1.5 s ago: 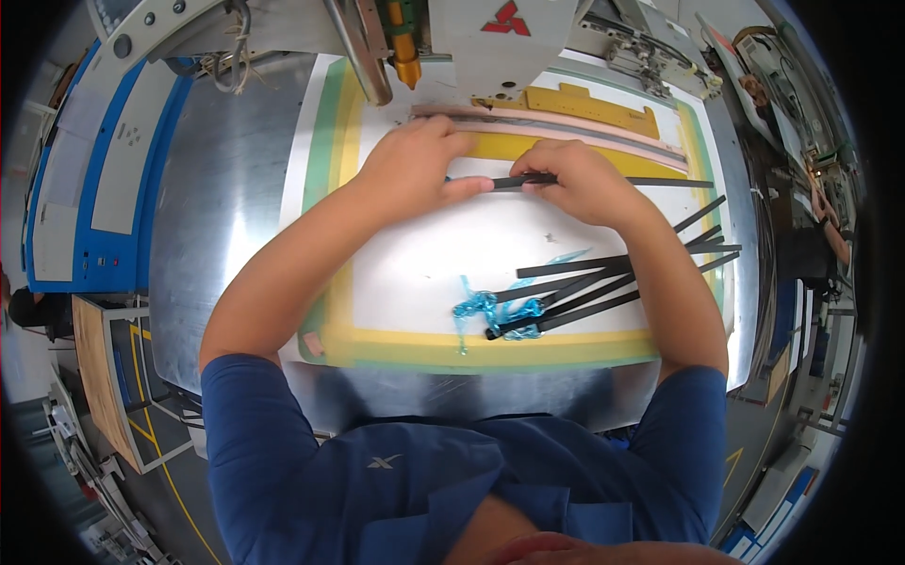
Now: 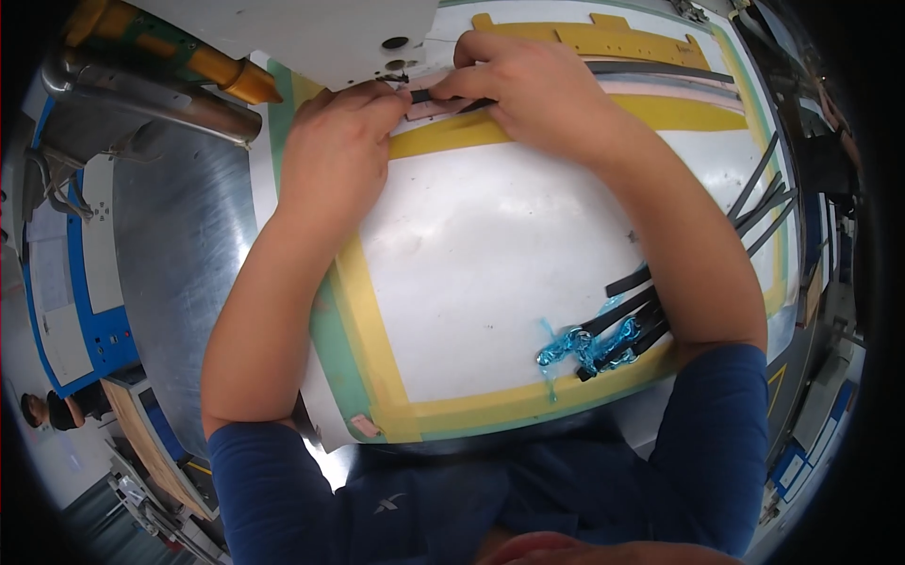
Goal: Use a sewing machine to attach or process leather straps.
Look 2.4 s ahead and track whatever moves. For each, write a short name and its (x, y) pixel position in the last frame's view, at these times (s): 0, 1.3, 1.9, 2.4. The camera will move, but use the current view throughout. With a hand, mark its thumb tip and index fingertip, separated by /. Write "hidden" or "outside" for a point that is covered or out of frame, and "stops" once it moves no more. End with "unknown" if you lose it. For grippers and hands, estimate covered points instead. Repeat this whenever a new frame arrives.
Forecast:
black leather strap: (544, 75) (593, 72) (540, 78) (578, 75)
left hand: (376, 119)/(400, 100) (376, 134)/(415, 97) (370, 137)/(407, 96) (362, 141)/(401, 96)
right hand: (483, 94)/(447, 91) (436, 89)/(448, 73) (606, 69)/(628, 43) (719, 92)/(744, 82)

